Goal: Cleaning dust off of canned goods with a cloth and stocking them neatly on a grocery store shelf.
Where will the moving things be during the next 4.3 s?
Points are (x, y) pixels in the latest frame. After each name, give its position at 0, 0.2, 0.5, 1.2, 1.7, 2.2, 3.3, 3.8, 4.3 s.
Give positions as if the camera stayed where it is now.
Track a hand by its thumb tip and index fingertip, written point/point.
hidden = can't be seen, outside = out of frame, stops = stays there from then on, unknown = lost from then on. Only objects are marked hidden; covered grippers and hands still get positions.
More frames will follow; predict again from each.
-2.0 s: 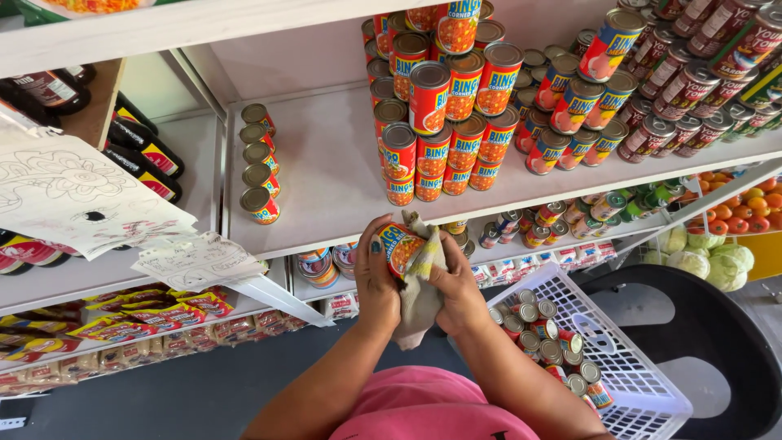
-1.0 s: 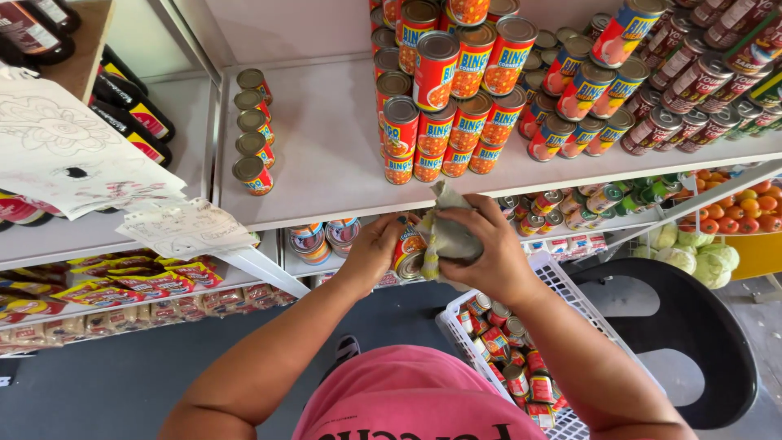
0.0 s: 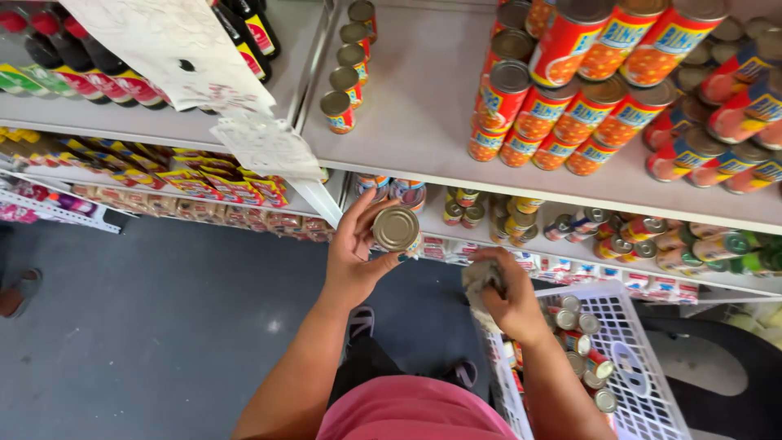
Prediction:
small red Bingo can: (396, 230) (368, 217) (351, 173) (342, 142) (342, 142) (342, 149) stops
small red Bingo can: hidden hidden hidden hidden hidden hidden hidden (540, 362) (583, 375)
grey cleaning cloth: (481, 287) (426, 265) (360, 210) (375, 207) (348, 167) (361, 209) (575, 437) (572, 427) (613, 391)
left hand: (410, 257)/(373, 188) (369, 240)/(347, 170) (338, 186)/(325, 143) (293, 128)/(312, 108) (300, 134)/(314, 113) (319, 180)/(304, 134) (518, 352)/(519, 339) (538, 377)/(540, 347) (573, 393)/(602, 366)
right hand: (491, 296)/(469, 262) (405, 256)/(409, 223) (341, 197)/(356, 160) (335, 164)/(357, 136) (332, 161)/(353, 128) (373, 175)/(386, 168) (580, 437)/outside (571, 423)/(586, 415) (590, 403)/(592, 383)

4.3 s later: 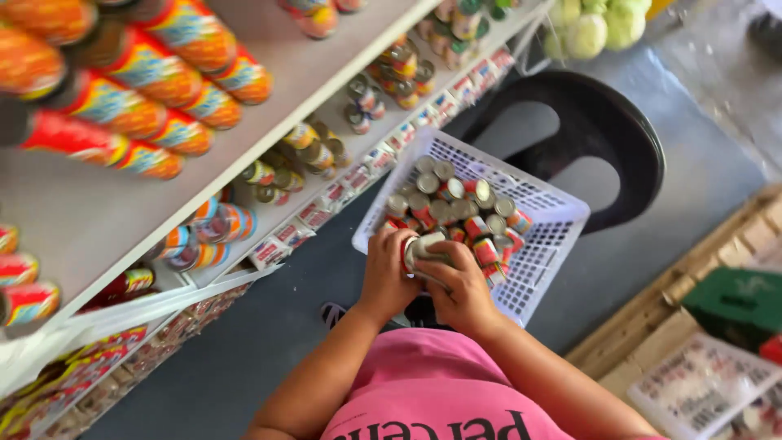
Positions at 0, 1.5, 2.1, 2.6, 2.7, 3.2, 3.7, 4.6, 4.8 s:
small red Bingo can: (413, 254) (175, 371) (149, 381) (155, 384) (157, 385) (159, 385) (155, 386) (128, 349) (138, 344)
grey cleaning cloth: (433, 251) (216, 415) (152, 402) (126, 413) (128, 401) (120, 401) (111, 403) (46, 396) (71, 394)
left hand: (421, 271)/(415, 235) (185, 351)/(152, 346) (176, 379)/(124, 361) (191, 389)/(142, 358) (187, 397)/(147, 362) (186, 400)/(151, 362) (180, 403)/(146, 364) (111, 356)/(132, 323) (113, 357)/(130, 317)
right hand: (426, 278)/(413, 262) (207, 388)/(178, 365) (168, 428)/(148, 421) (142, 439)/(129, 435) (145, 423)/(142, 415) (132, 428)/(133, 416) (119, 430)/(126, 420) (81, 431)/(27, 413) (73, 385)/(27, 352)

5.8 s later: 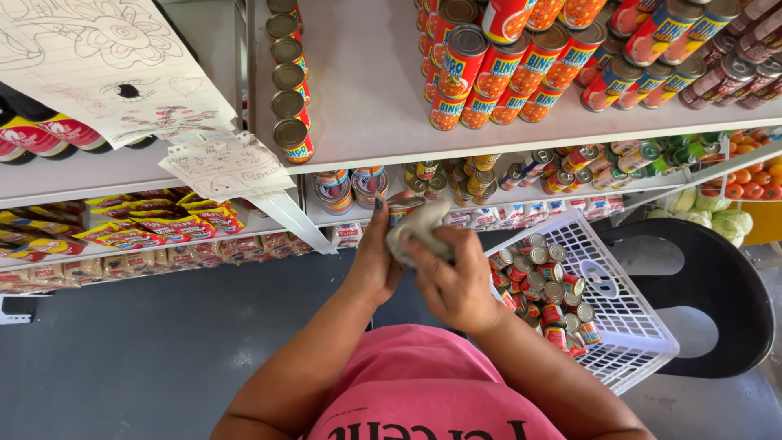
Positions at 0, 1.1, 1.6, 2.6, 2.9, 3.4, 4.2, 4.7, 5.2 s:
small red Bingo can: (404, 220) (409, 233) (414, 230) (404, 222) (407, 217) (399, 205) (401, 195) (412, 192) (411, 186)
grey cleaning cloth: (420, 230) (436, 234) (441, 242) (443, 237) (427, 244) (443, 228) (446, 227) (469, 204) (462, 200)
left hand: (384, 202)/(409, 194) (381, 199)/(406, 211) (391, 199)/(416, 206) (374, 206)/(406, 205) (378, 199)/(409, 203) (372, 184)/(405, 194) (377, 168)/(408, 176) (389, 169)/(423, 176) (388, 158)/(415, 163)
right hand: (420, 263)/(404, 239) (445, 237)/(438, 203) (447, 252)/(437, 220) (441, 262)/(434, 234) (423, 271)/(411, 246) (436, 249)/(431, 220) (449, 239)/(430, 217) (460, 230)/(446, 207) (461, 225)/(438, 202)

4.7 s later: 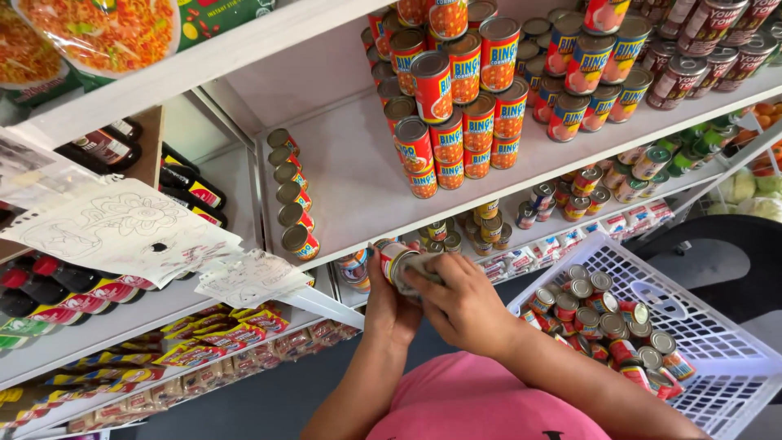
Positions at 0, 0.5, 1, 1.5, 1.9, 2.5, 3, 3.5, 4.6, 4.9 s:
small red Bingo can: (396, 263) (389, 259) (354, 252) (349, 230) (339, 200) (317, 155) (319, 140) (305, 135) hidden hidden
grey cleaning cloth: (422, 269) (414, 267) (432, 298) (368, 292) (361, 260) hidden hidden (345, 173) (587, 374) (653, 392)
left hand: (370, 249)/(403, 246) (362, 241)/(390, 238) (376, 255)/(336, 229) (326, 235)/(325, 221) (321, 206)/(319, 194) (302, 162)/(306, 158) (305, 163)/(308, 153) (310, 159)/(309, 149) (542, 362)/(549, 341) (572, 343)/(572, 311)
right hand: (419, 292)/(404, 275) (417, 288)/(395, 273) (410, 292)/(402, 256) (343, 256)/(358, 210) (342, 222)/(353, 186) (315, 170)/(319, 141) (321, 156)/(323, 128) (319, 149)/(321, 120) (596, 377)/(604, 362) (659, 395)/(682, 386)

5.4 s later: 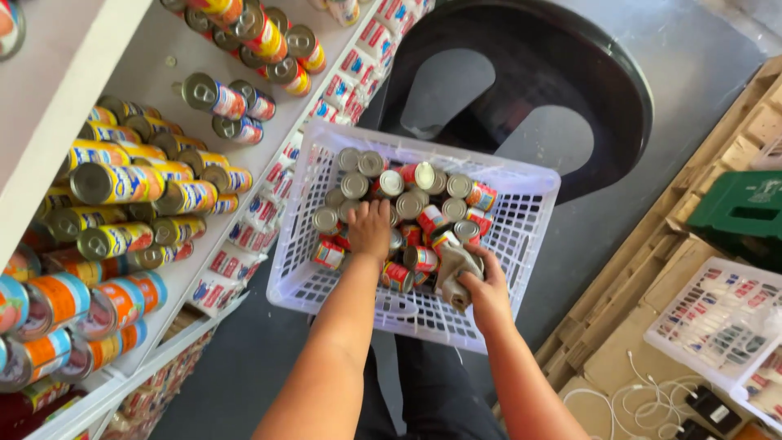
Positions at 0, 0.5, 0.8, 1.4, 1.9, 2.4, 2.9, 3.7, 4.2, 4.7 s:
small red Bingo can: hidden (352, 303) (310, 409) outside outside outside outside outside outside outside
grey cleaning cloth: (456, 273) (424, 301) (324, 413) outside outside outside outside outside outside outside
left hand: (386, 215)/(386, 202) (369, 315)/(347, 287) (341, 416)/(297, 385) outside outside outside outside outside outside outside
right hand: (460, 277)/(468, 245) (424, 308)/(423, 274) (318, 420)/(296, 416) outside outside outside outside outside outside outside

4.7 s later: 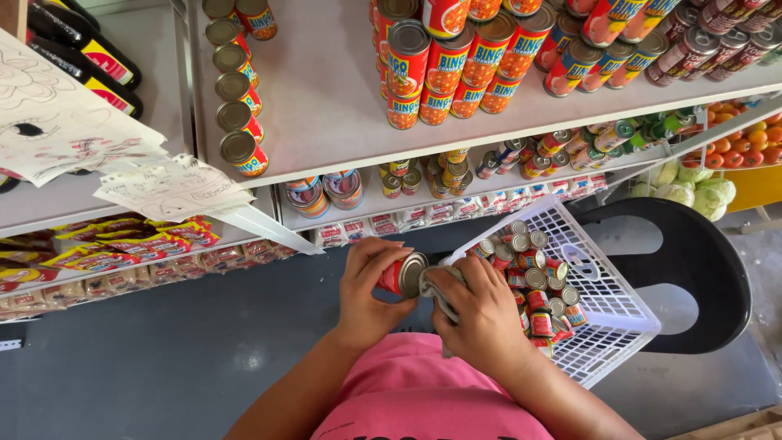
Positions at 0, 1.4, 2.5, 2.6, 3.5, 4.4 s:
small red Bingo can: (401, 273) (408, 264) (387, 245) (388, 243) (411, 234) (412, 235)
grey cleaning cloth: (440, 288) (442, 259) (431, 251) (429, 259) (451, 250) (458, 244)
left hand: (415, 293)/(408, 250) (422, 276)/(426, 236) (400, 269)/(406, 220) (403, 267)/(406, 220) (432, 249)/(429, 209) (428, 252)/(429, 208)
right hand: (439, 308)/(428, 272) (437, 276)/(411, 262) (430, 281)/(418, 242) (430, 285)/(414, 252) (448, 259)/(433, 248) (448, 249)/(442, 247)

